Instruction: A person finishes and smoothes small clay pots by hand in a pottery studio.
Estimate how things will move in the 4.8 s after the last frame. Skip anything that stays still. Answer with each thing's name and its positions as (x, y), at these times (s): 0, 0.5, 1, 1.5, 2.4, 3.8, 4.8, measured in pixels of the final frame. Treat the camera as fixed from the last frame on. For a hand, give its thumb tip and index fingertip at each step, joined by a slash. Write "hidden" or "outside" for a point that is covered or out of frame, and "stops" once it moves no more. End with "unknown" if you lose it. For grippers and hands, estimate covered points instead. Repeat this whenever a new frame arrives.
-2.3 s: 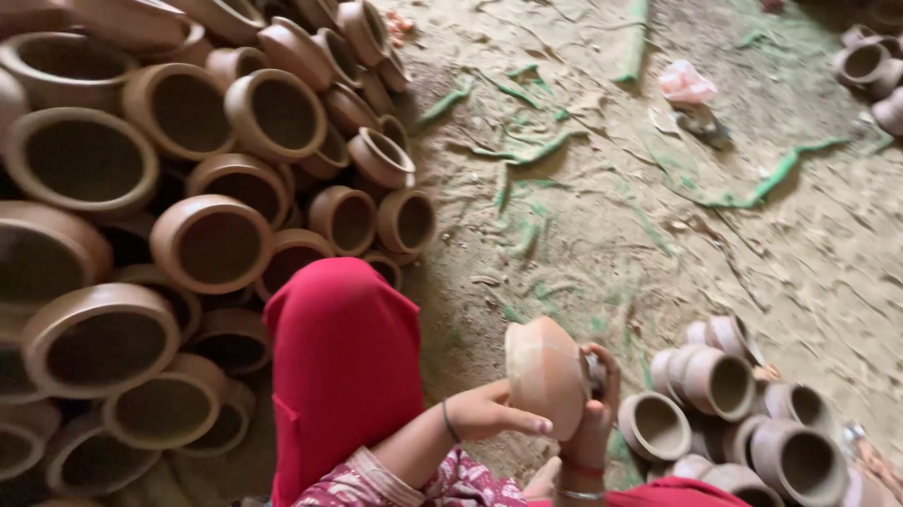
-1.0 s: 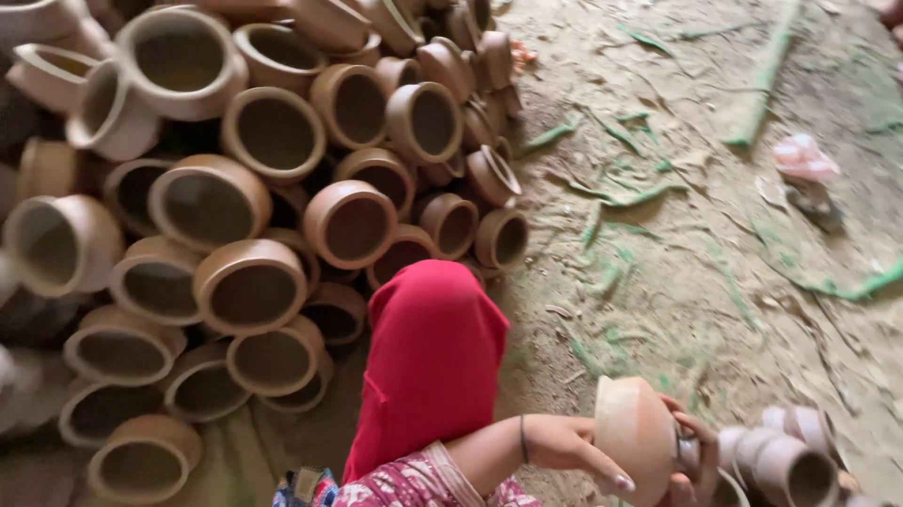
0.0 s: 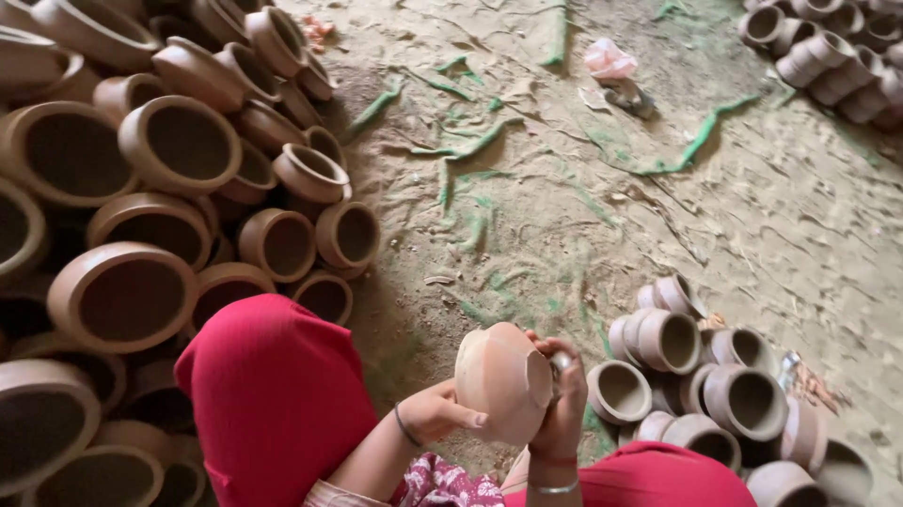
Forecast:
small tan clay pot: (502, 382) (461, 363) (449, 377) (448, 369) (442, 362) (432, 371) (435, 366)
left hand: (483, 419)/(510, 387) (463, 346)/(448, 325) (456, 365)/(431, 346) (450, 379)/(422, 346) (459, 364)/(453, 343) (437, 381)/(416, 346) (438, 365)/(408, 342)
right hand: (573, 369)/(553, 339) (497, 360)/(495, 345) (465, 378)/(478, 363) (452, 369)/(461, 344) (463, 375)/(469, 365) (423, 338)/(420, 322) (443, 365)/(457, 348)

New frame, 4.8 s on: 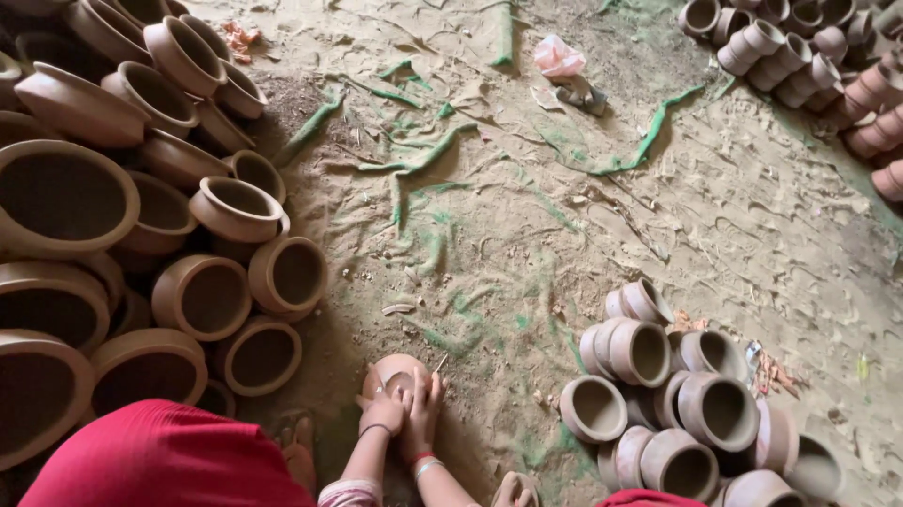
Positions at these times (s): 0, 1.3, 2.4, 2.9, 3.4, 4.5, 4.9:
small metal ring scraper: hidden hidden hidden hidden (427, 355) (414, 377) (418, 385)
left hand: (401, 386)/(365, 365) (399, 379)/(363, 381) (413, 384)/(357, 361) (413, 404)/(372, 365) (418, 384)/(382, 356) (391, 387)/(402, 362) (407, 401)/(392, 370)
right hand: (405, 389)/(418, 367) (422, 366)/(419, 355) (412, 380)/(424, 353) (389, 371)/(388, 350) (419, 349)/(426, 344) (401, 379)/(414, 359) (406, 383)/(414, 373)

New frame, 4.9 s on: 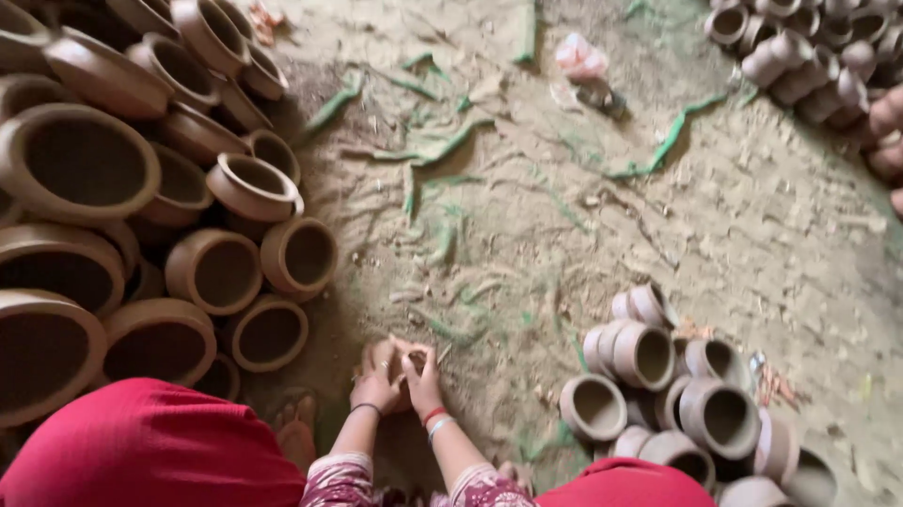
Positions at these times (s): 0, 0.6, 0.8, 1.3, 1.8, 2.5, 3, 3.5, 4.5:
small tan clay pot: (391, 375) (397, 355) (392, 354) (395, 359) (396, 358) (399, 361) (392, 366) (395, 372) (386, 377)
small metal ring scraper: (416, 362) (419, 354) (414, 345) (427, 354) (422, 368) (425, 370) (403, 348) (426, 373) (415, 380)
left hand: (404, 376)/(392, 344) (408, 377)/(376, 350) (403, 381)/(376, 362) (403, 375)/(360, 333) (403, 376)/(393, 332) (406, 376)/(403, 335) (400, 381)/(387, 342) (410, 364)/(373, 341) (400, 366)/(402, 352)
right hand: (405, 359)/(414, 349) (406, 351)/(419, 340) (400, 345)/(409, 332) (417, 348)/(419, 347) (406, 361)/(419, 349) (411, 363)/(425, 348) (395, 351)/(404, 341) (422, 366)/(422, 365) (401, 373)/(410, 370)

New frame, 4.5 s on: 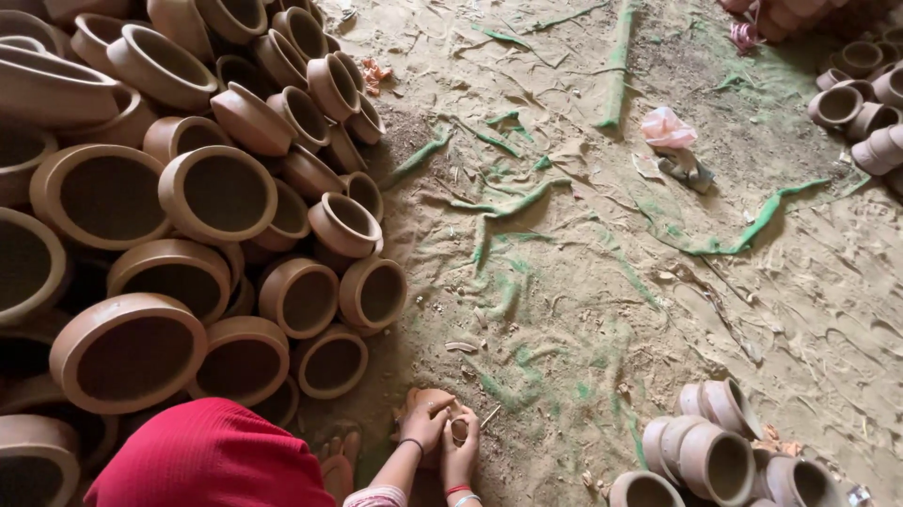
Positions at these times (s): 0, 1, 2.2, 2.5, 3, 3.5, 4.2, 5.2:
small metal ring scraper: (460, 430) (456, 428) (456, 402) (453, 428) (455, 417) (448, 396) (454, 416) (457, 414)
left hand: (447, 412)/(450, 398) (445, 401)/(441, 378) (439, 399)/(398, 379) (448, 404)/(419, 367) (436, 401)/(405, 368) (431, 427)/(415, 401) (440, 422)/(413, 375) (449, 418)/(418, 373)
right hand: (447, 419)/(457, 418) (445, 422)/(455, 415) (445, 398)/(448, 396) (443, 418)/(455, 409) (443, 412)/(455, 401) (437, 394)/(448, 387) (442, 406)/(455, 400) (443, 407)/(457, 394)

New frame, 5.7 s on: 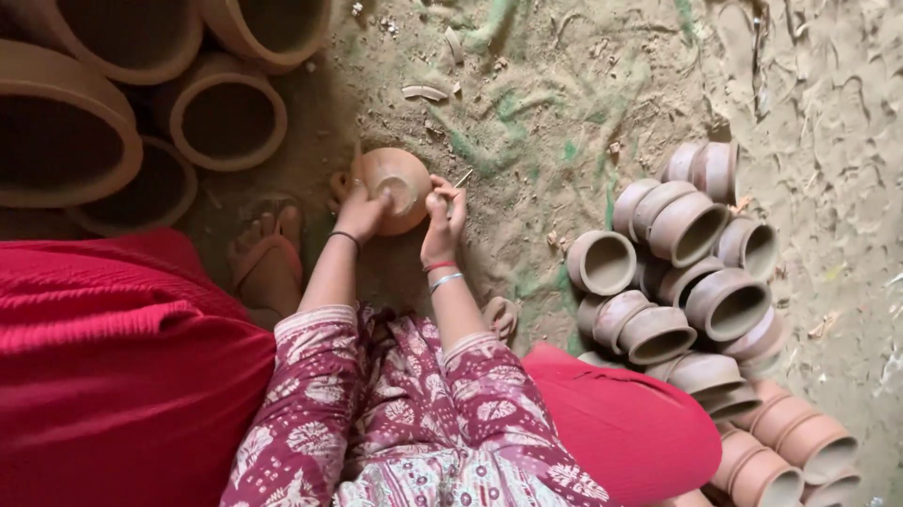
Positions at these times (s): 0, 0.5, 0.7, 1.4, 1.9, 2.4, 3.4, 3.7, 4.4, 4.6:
small metal ring scraper: (443, 206) (406, 188) (380, 193) (399, 230) (385, 224) (384, 196) (377, 230) (386, 235) stops
left hand: (400, 207)/(379, 184) (361, 189)/(357, 168) (361, 184)/(356, 164) (364, 194)/(361, 170) (360, 194)/(357, 172) (367, 192)/(362, 170) (356, 201)/(360, 168) (359, 198)/(357, 178) (362, 193)/(361, 171) (362, 193)/(362, 169)
right hand: (436, 195)/(440, 191) (390, 181)/(403, 166) (370, 200)/(374, 174) (385, 230)/(393, 215) (368, 221)/(379, 201) (367, 196)/(383, 178) (365, 228)/(374, 219) (374, 233)/(377, 200) (373, 232)/(381, 214) (370, 230)/(378, 210)

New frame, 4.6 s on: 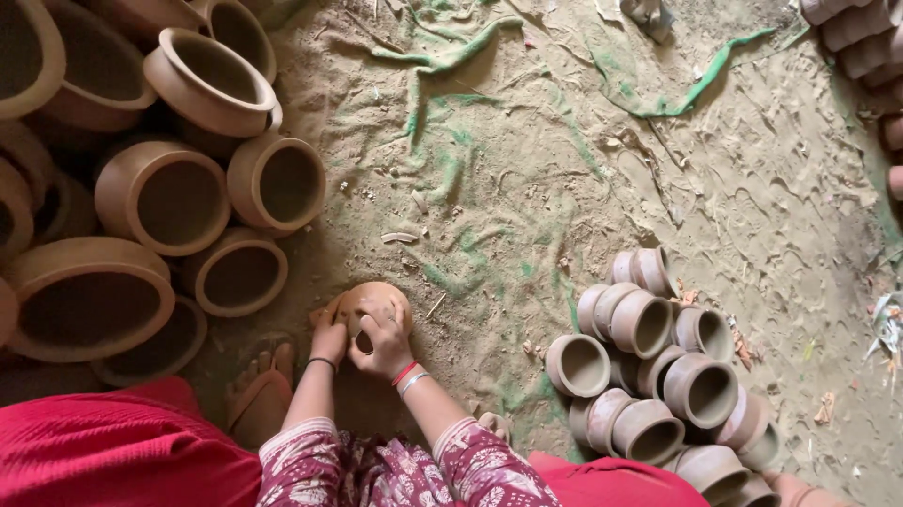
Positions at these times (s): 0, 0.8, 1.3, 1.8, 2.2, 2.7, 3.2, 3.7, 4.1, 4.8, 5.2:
small tan clay pot: (372, 317) (374, 315) (373, 320) (372, 316) (372, 318) (371, 311) (368, 314) (366, 307) (368, 297) (407, 282) (401, 328)
small metal ring scraper: (364, 342) (378, 337) (370, 341) (379, 290) (393, 331) (392, 349) (392, 340) (391, 331) (391, 324) hidden hidden
left hand: (345, 311)/(345, 291) (351, 308)/(350, 291) (366, 314)/(348, 296) (351, 300)/(353, 291) (368, 327)/(347, 294) (367, 328)/(345, 291) (363, 327)/(337, 290) (362, 323)/(336, 290) (351, 306)/(338, 280) (382, 248)/(394, 268) (358, 286)/(384, 283)
right hand: (352, 340)/(358, 321) (367, 340)/(377, 318) (356, 342)/(367, 323) (364, 288)/(382, 280) (383, 329)/(392, 305) (382, 354)/(381, 337) (382, 350)/(378, 337) (378, 345)/(378, 333) (374, 331)/(381, 318) (456, 271)/(444, 268) (451, 373)/(452, 373)

